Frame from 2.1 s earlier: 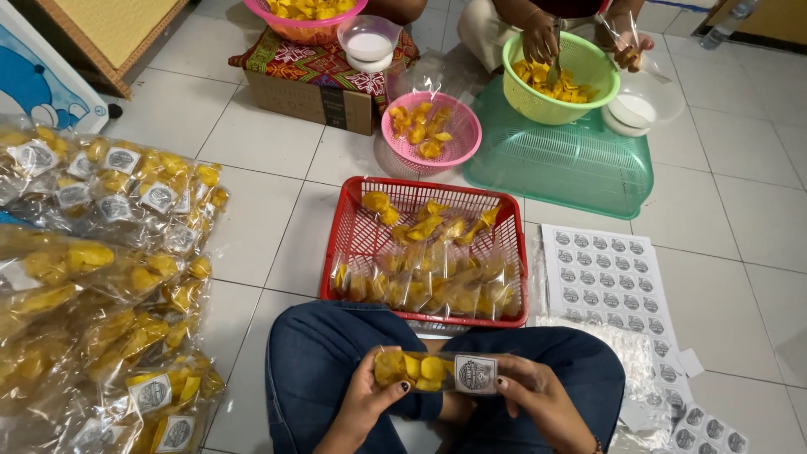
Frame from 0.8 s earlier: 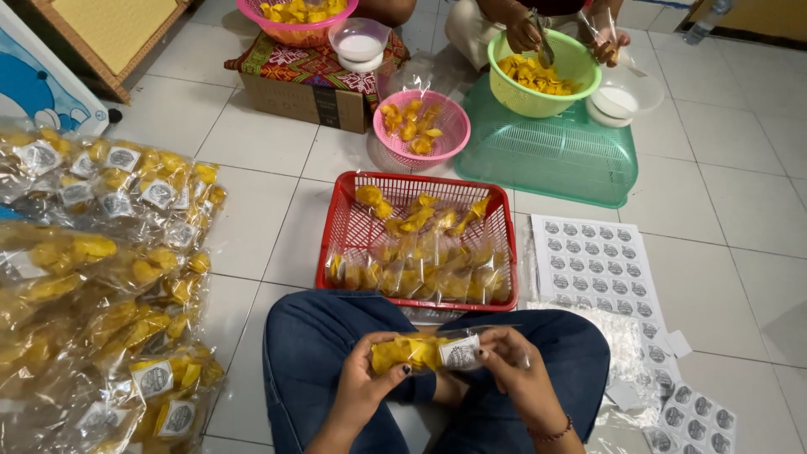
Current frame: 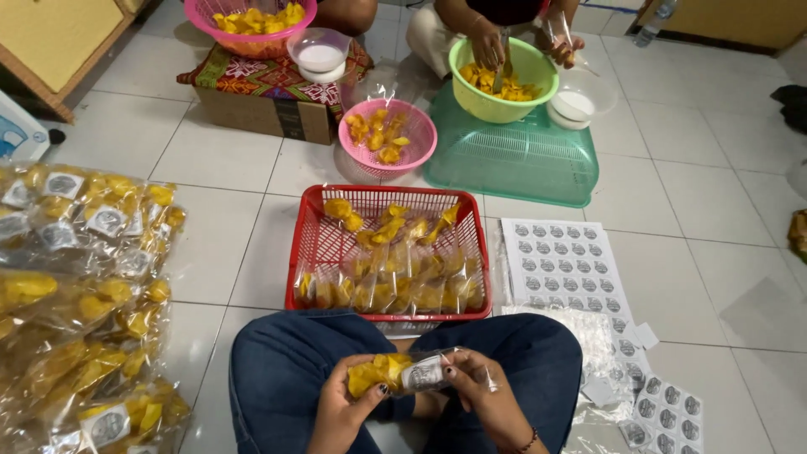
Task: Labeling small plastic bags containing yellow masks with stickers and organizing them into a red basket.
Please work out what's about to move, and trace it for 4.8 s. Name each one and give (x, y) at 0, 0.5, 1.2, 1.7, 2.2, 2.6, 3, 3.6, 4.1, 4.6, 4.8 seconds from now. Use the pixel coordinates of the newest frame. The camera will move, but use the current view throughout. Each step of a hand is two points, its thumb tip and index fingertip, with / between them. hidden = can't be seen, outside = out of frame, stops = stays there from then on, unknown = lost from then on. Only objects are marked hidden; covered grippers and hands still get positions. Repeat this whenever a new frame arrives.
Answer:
clear bag of yellow pieces: (403, 373) (400, 355) (403, 346) (411, 360) (418, 379) (419, 399) (412, 388) (402, 368) (397, 365) (397, 371) (397, 373)
left hand: (381, 392)/(376, 360) (379, 371)/(374, 342) (387, 351)/(376, 332) (399, 363)/(388, 342) (402, 400)/(396, 369) (403, 416)/(402, 385) (397, 408)/(399, 381) (391, 387)/(391, 359) stops
right hand: (449, 371)/(440, 365) (442, 359)/(442, 352) (441, 347)/(440, 337) (456, 359)/(453, 345) (466, 392)/(455, 356) (464, 397)/(466, 391) (454, 393)/(449, 369) (440, 363)/(441, 351) (439, 359)/(439, 347) (439, 364)/(438, 351) (439, 364)/(439, 357)

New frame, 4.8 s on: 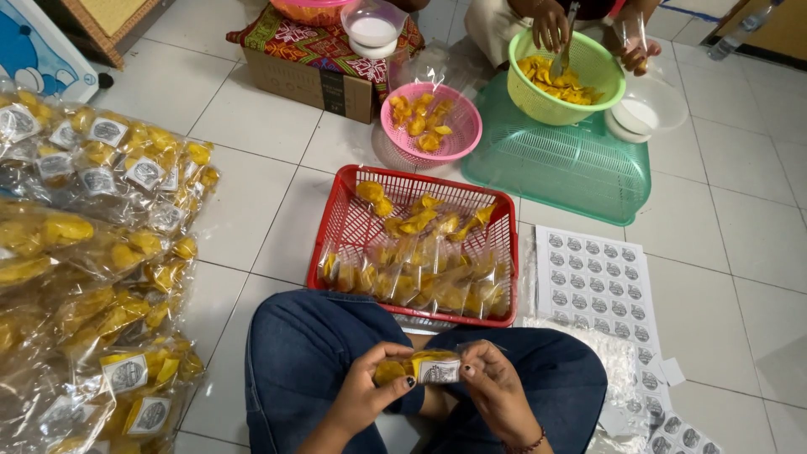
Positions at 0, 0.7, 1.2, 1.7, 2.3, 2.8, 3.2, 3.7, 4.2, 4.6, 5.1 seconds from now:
clear bag of yellow pieces: (420, 371) (433, 344) (440, 356) (457, 355) (462, 344) (416, 400) (424, 399) (438, 375) (429, 330) (430, 332) (440, 352)
left hand: (409, 383)/(413, 356) (410, 354)/(415, 336) (417, 374)/(420, 353) (415, 375)/(423, 361) (401, 364)/(398, 335) (422, 393)/(427, 368) (424, 387)/(429, 379) (425, 364)/(427, 346) (408, 319)/(417, 320) (407, 334)/(409, 340) (421, 352)/(421, 348)
right hand: (464, 368)/(465, 361) (463, 347)/(461, 335) (466, 357)/(465, 349) (503, 359)/(499, 353) (490, 352)/(486, 345) (445, 406)/(431, 395) (443, 407)/(442, 391) (466, 347)/(458, 341) (449, 335)/(453, 338) (452, 343)/(460, 344) (458, 368)/(457, 359)

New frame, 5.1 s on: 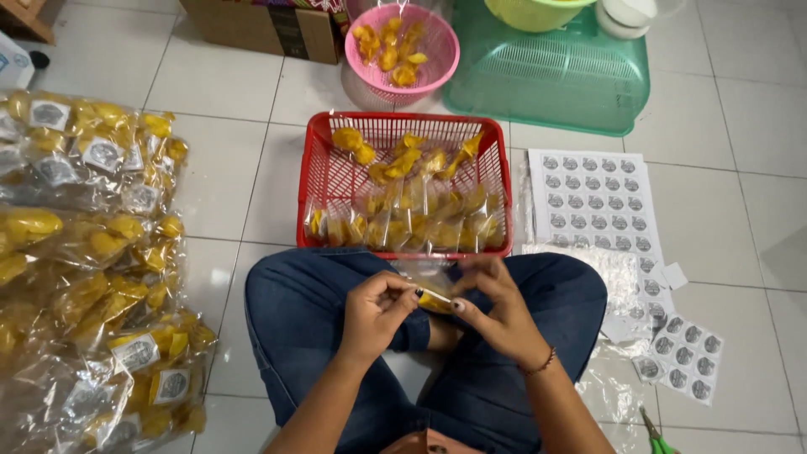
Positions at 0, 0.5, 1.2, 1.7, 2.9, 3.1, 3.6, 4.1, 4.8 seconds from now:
clear bag of yellow pieces: (434, 290) (441, 321) (427, 264) (348, 165) (375, 198) (375, 195) (360, 190) stops
clear bag of yellow pieces: (397, 165) (397, 165) (397, 165) (397, 165) (397, 165) (397, 165) (397, 165) (393, 164) (392, 135)
left hand: (416, 293)/(415, 289) (423, 310)/(421, 307) (407, 276)/(413, 250) (346, 166)/(335, 155) (370, 190)/(365, 179) (370, 196)/(356, 187) (363, 308)/(362, 310) (370, 299)/(365, 303) (375, 276)/(347, 239)
right hand: (453, 304)/(452, 294) (426, 352)/(429, 305) (435, 285)/(436, 247) (559, 263)/(560, 254) (553, 258)/(554, 256) (556, 252)/(559, 253) (473, 136)/(470, 134) (430, 156)/(425, 153) (411, 146)/(405, 131)

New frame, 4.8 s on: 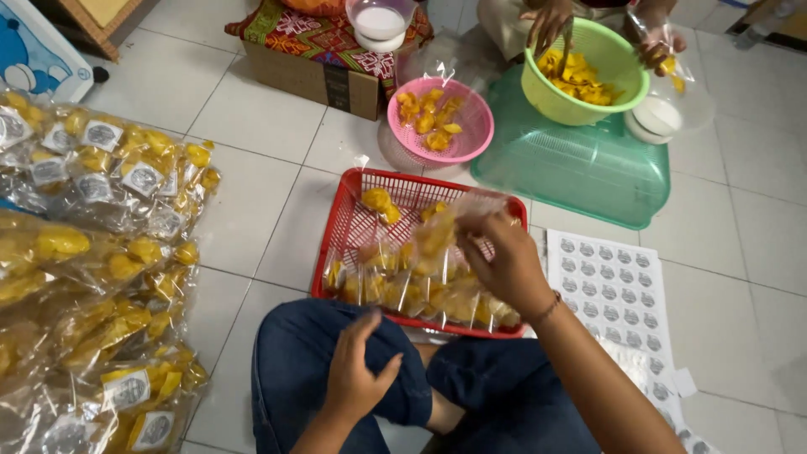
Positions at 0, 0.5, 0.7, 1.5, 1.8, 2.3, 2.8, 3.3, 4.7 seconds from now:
clear bag of yellow pieces: (444, 227) (446, 390) (468, 449) outside outside outside outside (499, 435) (403, 356)
left hand: (398, 358)/(378, 317) (416, 397)/(408, 355) (437, 433)/(430, 383) outside/(440, 439) outside outside (353, 411)/(437, 405) (410, 405)/(422, 385) (441, 391)/(432, 353)
right hand: (463, 243)/(461, 230) (529, 398)/(536, 370) outside/(522, 415) outside outside outside outside (609, 451)/(607, 443) (686, 416)/(684, 409)

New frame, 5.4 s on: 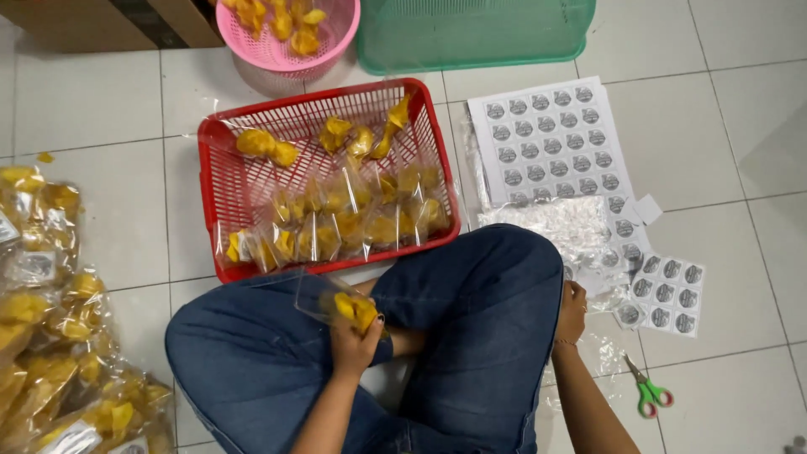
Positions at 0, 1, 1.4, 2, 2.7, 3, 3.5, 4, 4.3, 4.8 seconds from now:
clear bag of yellow pieces: (343, 305) (355, 354) (348, 370) (329, 397) (344, 397) (323, 396) (327, 398) (317, 401) stops
white square logo label: hidden (584, 275) (475, 337) (379, 419) (356, 413) (361, 402) (368, 392) (354, 387) (349, 386) (345, 383)
left hand: (379, 322)/(364, 299) (359, 369)/(334, 336) (326, 384)/(292, 351) (316, 390)/(277, 363) (316, 388)/(283, 362) (317, 418)/(224, 356) (283, 437)/(252, 368) (282, 443)/(246, 382) stops
right hand: (557, 292)/(564, 281) (604, 284)/(602, 280) (495, 358)/(494, 351) (408, 446)/(398, 442) (369, 432)/(357, 412) (388, 398)/(371, 404) (394, 396)/(390, 384) (382, 389)/(374, 373) (383, 389)/(371, 371) (380, 382)/(370, 373)

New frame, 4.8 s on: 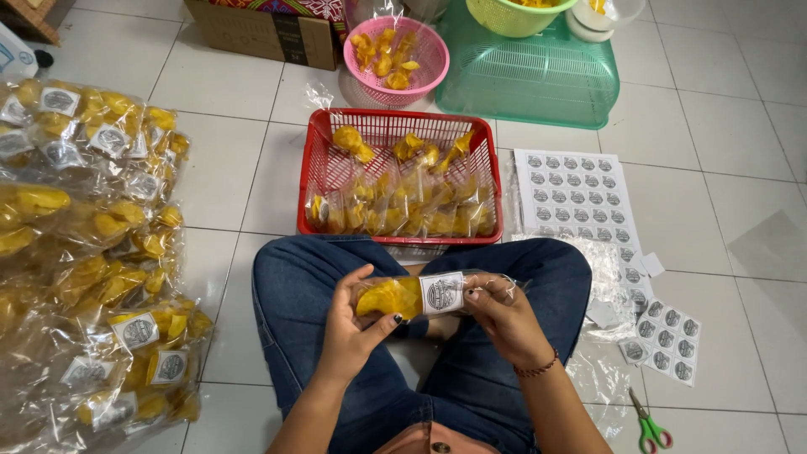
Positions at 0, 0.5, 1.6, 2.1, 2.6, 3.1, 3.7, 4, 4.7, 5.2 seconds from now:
white square logo label: (443, 293) (437, 295) (431, 299) (427, 301) (427, 299) (428, 299) (429, 296) (424, 301) (418, 304) (388, 302)
left hand: (394, 321)/(370, 270) (399, 324)/(381, 276) (402, 321)/(383, 278) (405, 324)/(396, 287) (397, 316)/(394, 281) (400, 305)/(392, 275) (397, 308)/(388, 280) (399, 308)/(392, 279) (386, 311)/(396, 283) (350, 295)/(372, 279)
right hand: (473, 296)/(466, 287) (466, 296)/(459, 286) (457, 303)/(455, 297) (448, 306)/(451, 294) (455, 299)/(454, 284) (456, 293)/(453, 282) (447, 299)/(447, 289) (446, 302)/(447, 294) (449, 303)/(449, 284) (474, 314)/(471, 291)

